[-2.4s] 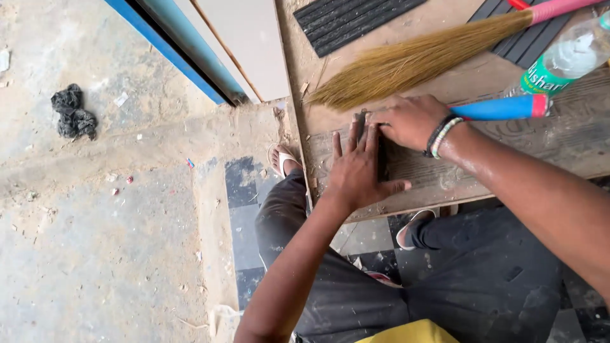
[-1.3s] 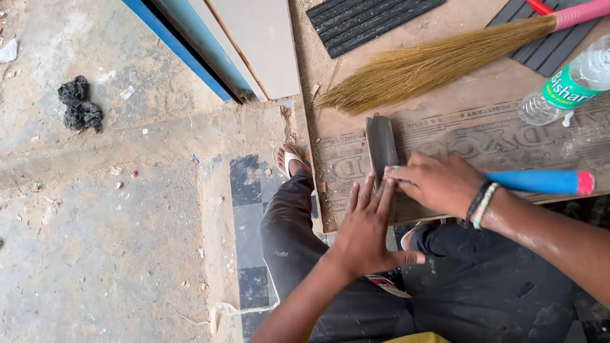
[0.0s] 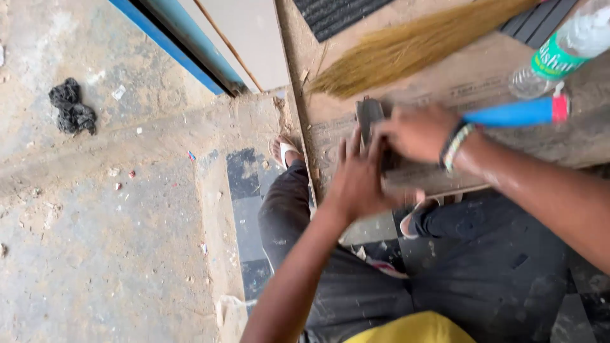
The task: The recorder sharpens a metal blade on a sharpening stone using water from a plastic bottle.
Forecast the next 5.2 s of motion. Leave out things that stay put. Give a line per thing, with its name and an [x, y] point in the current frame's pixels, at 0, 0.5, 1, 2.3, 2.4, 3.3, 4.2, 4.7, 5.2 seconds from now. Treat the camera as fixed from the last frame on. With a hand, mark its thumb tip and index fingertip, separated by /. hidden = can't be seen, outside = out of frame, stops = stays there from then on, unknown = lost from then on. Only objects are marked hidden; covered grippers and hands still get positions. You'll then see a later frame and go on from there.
chisel with blue and red handle: [472, 118] [477, 135] [481, 148] [427, 296] [426, 296] [419, 302] [416, 303] [404, 299] [411, 290]
left hand: [425, 200]/[375, 126] [424, 208]/[379, 135] [424, 218]/[377, 144] [406, 265]/[414, 253] [407, 265]/[412, 250] [401, 285]/[396, 271] [399, 264]/[404, 267] [308, 250]/[358, 218] [296, 253]/[340, 218]
right hand: [389, 140]/[380, 129] [395, 151]/[383, 138] [395, 158]/[384, 144] [435, 255]/[400, 276] [435, 257]/[401, 278] [434, 274]/[407, 301] [430, 276]/[399, 292] [400, 300]/[385, 262] [411, 304]/[398, 260]

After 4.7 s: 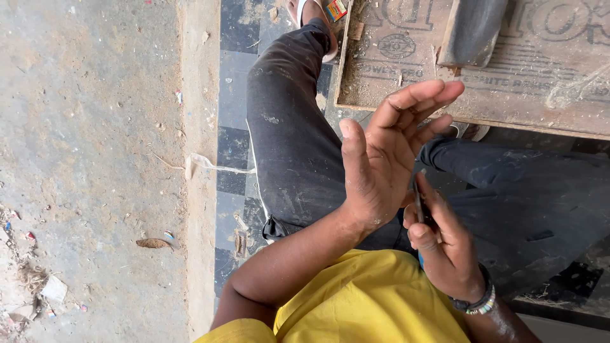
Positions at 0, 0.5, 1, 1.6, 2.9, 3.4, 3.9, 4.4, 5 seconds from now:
chisel with blue and red handle: [421, 224] [436, 219] [451, 241] [454, 245] outside [564, 229] [541, 220] [532, 221] [527, 218]
clear plastic water bottle with green label: hidden hidden hidden hidden outside outside [360, 15] [363, 10] [363, 5]
left hand: [344, 122]/[431, 108] [325, 122]/[401, 100] [458, 211]/[479, 184] [464, 215]/[476, 175] outside [490, 27]/outside [369, 52]/outside [364, 43]/outside [364, 38]/outside
right hand: [418, 223]/[417, 178] [430, 233]/[437, 182] [479, 217]/[431, 201] [470, 215]/[436, 210] outside outside/[574, 183] outside/[535, 168] outside/[526, 171] [607, 212]/[519, 171]

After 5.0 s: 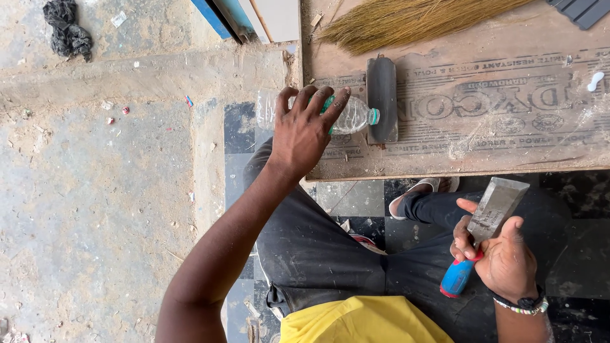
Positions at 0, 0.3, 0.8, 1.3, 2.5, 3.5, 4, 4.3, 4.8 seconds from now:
chisel with blue and red handle: [480, 238] [480, 239] [480, 239] [479, 238] [557, 226] [496, 142] [495, 150] [497, 116] [503, 138]
clear plastic water bottle with green label: [318, 112] [319, 111] [320, 108] [320, 108] [591, 54] stops
left hand: [323, 131]/[347, 90] [322, 125]/[348, 89] [318, 116]/[351, 87] [322, 121]/[348, 84] [527, 126]/[507, 64] [403, 203]/[384, 139] [401, 209]/[390, 134] [404, 205]/[386, 118] [410, 217]/[390, 128]
right hand: [527, 220]/[463, 203] [526, 220]/[462, 203] [525, 220]/[461, 204] [523, 219]/[460, 202] [601, 220]/[561, 192] [400, 157]/[399, 125] [402, 151]/[394, 126] [399, 130]/[395, 109] [402, 145]/[400, 123]

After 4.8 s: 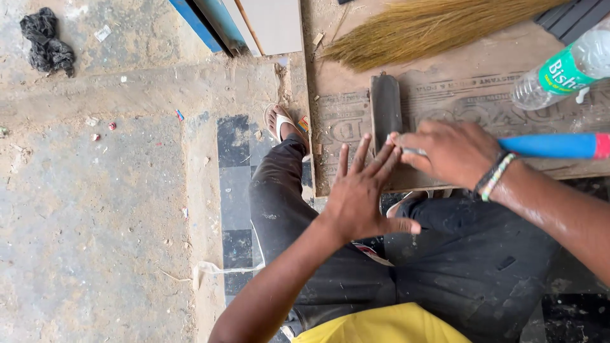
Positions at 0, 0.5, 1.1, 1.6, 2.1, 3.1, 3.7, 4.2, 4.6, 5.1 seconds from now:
chisel with blue and red handle: [502, 147] [503, 164] [495, 110] [495, 91] [499, 95] [500, 117] [501, 139] [475, 118] [480, 132] [498, 148]
left hand: [418, 226]/[393, 139] [422, 230]/[397, 143] [425, 192]/[395, 106] [416, 173]/[392, 90] [421, 173]/[401, 94] [417, 183]/[396, 106] [415, 206]/[396, 124] [421, 134]/[371, 73] [411, 142]/[367, 97] [420, 176]/[378, 115]
right hand: [404, 155]/[400, 134] [410, 158]/[401, 136] [404, 117]/[397, 99] [401, 105]/[397, 84] [408, 110]/[403, 89] [404, 127]/[401, 107] [404, 144]/[400, 125] [401, 100]/[402, 76] [405, 116]/[405, 94] [405, 144]/[399, 119]

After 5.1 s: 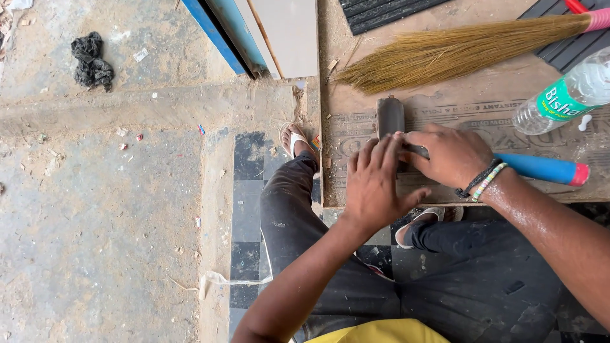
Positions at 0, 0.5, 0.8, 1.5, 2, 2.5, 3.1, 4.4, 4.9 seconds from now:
chisel with blue and red handle: [493, 162] [487, 151] [484, 141] [480, 115] [486, 116] [477, 112] [484, 139] [478, 110] [472, 113]
left hand: [420, 188]/[380, 131] [410, 220]/[393, 144] [401, 213]/[388, 133] [406, 188]/[387, 115] [409, 179]/[392, 107] [408, 175]/[386, 106] [403, 203]/[386, 133] [406, 156]/[387, 104] [403, 171]/[386, 108]
right hand: [406, 158]/[401, 136] [402, 161]/[397, 139] [399, 152]/[393, 130] [393, 129]/[391, 108] [401, 123]/[402, 102] [392, 121]/[390, 102] [398, 145]/[394, 125] [394, 120]/[392, 101] [392, 117]/[390, 99]

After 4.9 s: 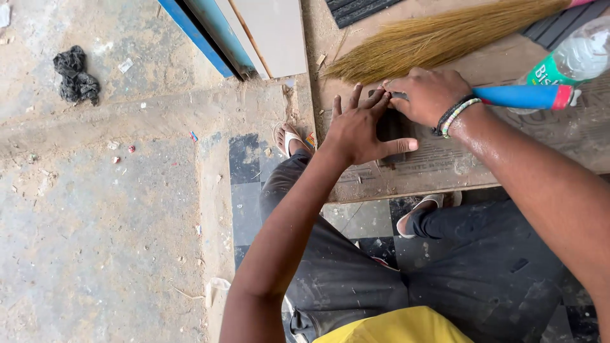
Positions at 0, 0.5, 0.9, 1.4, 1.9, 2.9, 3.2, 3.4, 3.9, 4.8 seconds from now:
chisel with blue and red handle: [479, 96] [486, 97] [480, 104] [483, 103] [484, 100] [487, 94] [495, 149] [486, 94] [482, 100] [487, 104]
left hand: [414, 165]/[388, 98] [417, 164]/[391, 97] [415, 180]/[390, 106] [417, 174]/[390, 100] [421, 170]/[390, 98] [422, 170]/[390, 95] [419, 218]/[395, 141] [420, 167]/[390, 102] [417, 176]/[386, 111] [427, 170]/[393, 103]
right hand: [395, 108]/[390, 89] [399, 110]/[396, 92] [395, 117]/[390, 98] [397, 116]/[392, 96] [400, 110]/[396, 92] [399, 113]/[395, 94] [405, 155]/[399, 135] [400, 113]/[394, 93] [397, 123]/[390, 104] [402, 118]/[400, 100]

